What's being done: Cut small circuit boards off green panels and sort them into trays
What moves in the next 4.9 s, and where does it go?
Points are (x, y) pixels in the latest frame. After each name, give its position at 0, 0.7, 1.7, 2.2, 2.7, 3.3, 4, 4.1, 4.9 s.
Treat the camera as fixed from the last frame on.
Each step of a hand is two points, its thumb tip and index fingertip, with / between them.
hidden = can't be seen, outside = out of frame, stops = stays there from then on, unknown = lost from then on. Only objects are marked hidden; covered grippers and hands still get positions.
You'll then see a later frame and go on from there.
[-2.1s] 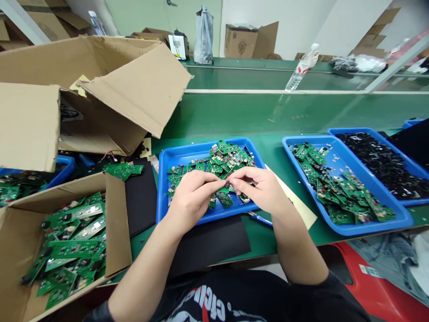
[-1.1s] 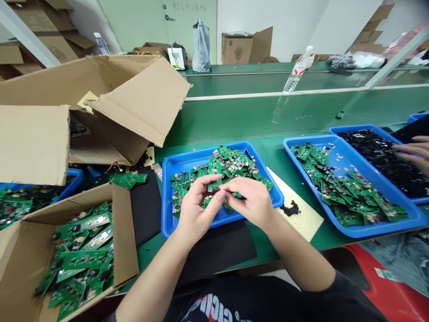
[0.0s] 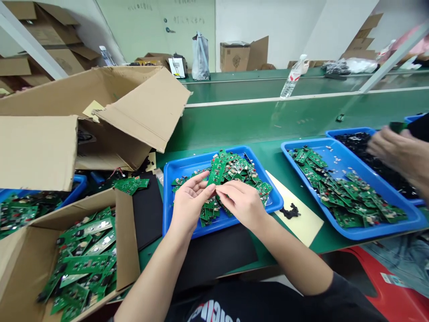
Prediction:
green circuit board: (217, 172) (229, 181) (243, 205) (255, 199) hidden hidden hidden hidden hidden
green circuit board: hidden hidden hidden hidden hidden hidden (216, 187) (214, 189) (205, 185)
thin black foam strip: hidden (253, 171) (272, 203) (282, 201) (257, 189) (234, 177) (244, 180) (242, 179) (236, 189)
left hand: (216, 186)/(209, 171) (222, 191)/(219, 180) (236, 223)/(231, 217) (241, 212)/(242, 203) (208, 185)/(210, 179) (220, 195)/(221, 186) (222, 195)/(217, 182) (222, 196)/(218, 182) (217, 187)/(212, 189)
right hand: (221, 192)/(213, 194) (243, 174)/(246, 164) (258, 205)/(270, 193) (268, 201)/(282, 192) (359, 174)/(376, 167) (234, 184)/(230, 169) (231, 189)/(235, 171) (231, 188)/(235, 169) (246, 177)/(222, 168)

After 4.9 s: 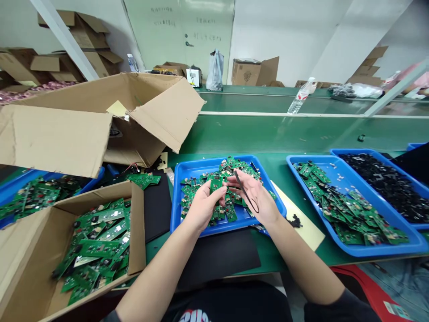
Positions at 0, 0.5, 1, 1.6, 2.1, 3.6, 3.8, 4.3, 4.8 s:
green circuit board: (217, 185) (217, 190) (217, 190) (213, 183) (226, 195) (230, 195) (233, 198) (232, 194) (233, 192)
thin black foam strip: (245, 191) (242, 178) (237, 194) (260, 191) (242, 196) (245, 190) (245, 190) (245, 186) (248, 191)
left hand: (228, 188)/(222, 190) (231, 194)/(225, 197) (231, 191)/(227, 195) (220, 182)/(226, 188) (228, 193)/(236, 183) (232, 191)/(237, 202) (236, 197)/(237, 213) (234, 196)/(239, 201) (232, 199)/(242, 178)
right hand: (257, 180)/(233, 172) (259, 184)/(236, 180) (236, 198)/(233, 195) (249, 191)/(251, 198) (241, 199)/(241, 204) (244, 191)/(242, 195) (244, 189)/(240, 192) (246, 188)/(252, 168) (244, 183)/(239, 205)

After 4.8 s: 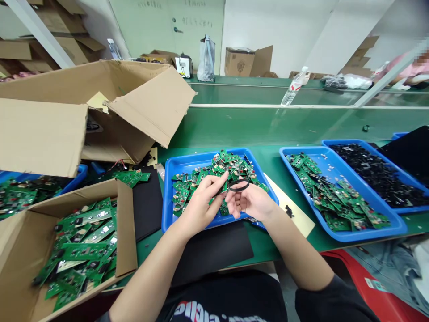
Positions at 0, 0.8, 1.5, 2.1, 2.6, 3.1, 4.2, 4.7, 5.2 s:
green circuit board: (223, 188) (222, 192) (225, 192) (228, 196) (227, 194) (228, 194) (228, 199) (221, 192) (222, 195)
thin black foam strip: (239, 185) (240, 210) (247, 210) (249, 210) hidden hidden hidden hidden (238, 183)
left hand: (222, 194)/(232, 172) (217, 192)/(225, 191) (221, 190)/(222, 190) (224, 193)/(223, 192) (226, 195)/(225, 192) (232, 208)/(227, 192) (233, 204)/(236, 198) (230, 198)/(224, 185) (234, 204)/(226, 187)
right hand: (235, 178)/(230, 200) (230, 197)/(219, 187) (232, 197)/(223, 184) (233, 199)/(223, 187) (232, 197)/(225, 184) (232, 196)/(232, 198) (243, 186)/(237, 188) (281, 172)/(273, 169) (239, 189)/(237, 189)

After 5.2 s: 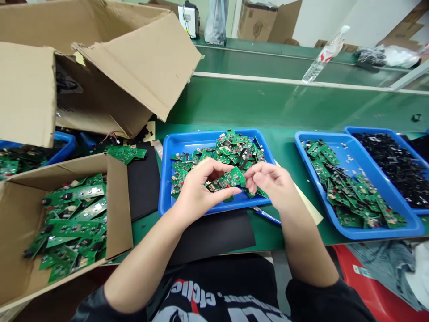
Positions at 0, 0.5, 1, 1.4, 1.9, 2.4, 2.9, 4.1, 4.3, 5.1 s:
green circuit board: (227, 182) (230, 182) (229, 179) (237, 176) (240, 178) (237, 177) (235, 176) (239, 179) (240, 177) hidden
thin black foam strip: (247, 168) (252, 167) (248, 169) (266, 169) (273, 199) (270, 204) (253, 201) (264, 209) hidden hidden
left hand: (240, 193)/(232, 172) (240, 196)/(242, 171) (236, 187)/(237, 173) (229, 185)/(240, 171) (229, 185)/(244, 174) (233, 185)/(240, 169) (235, 186)/(236, 170) (238, 190)/(243, 168) (238, 188)/(248, 167) (233, 183)/(242, 171)
right hand: (248, 176)/(245, 175) (243, 178)/(246, 176) (239, 183)/(239, 181) (260, 158)/(246, 181) (246, 187)/(245, 197) (241, 185)/(242, 196) (241, 183)/(239, 190) (243, 186)/(247, 195) (243, 185)/(245, 192) (236, 183)/(243, 191)

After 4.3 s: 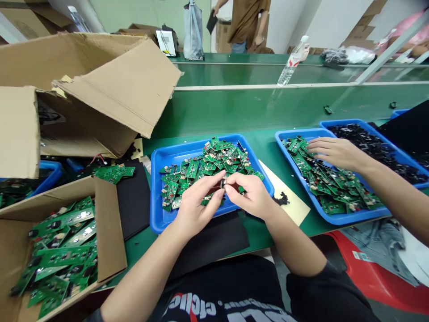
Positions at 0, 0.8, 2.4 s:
left hand: (222, 193)/(228, 173) (218, 189)/(226, 177) (202, 169)/(201, 161)
right hand: (226, 190)/(229, 197) (222, 189)/(229, 196) (330, 163)/(335, 159)

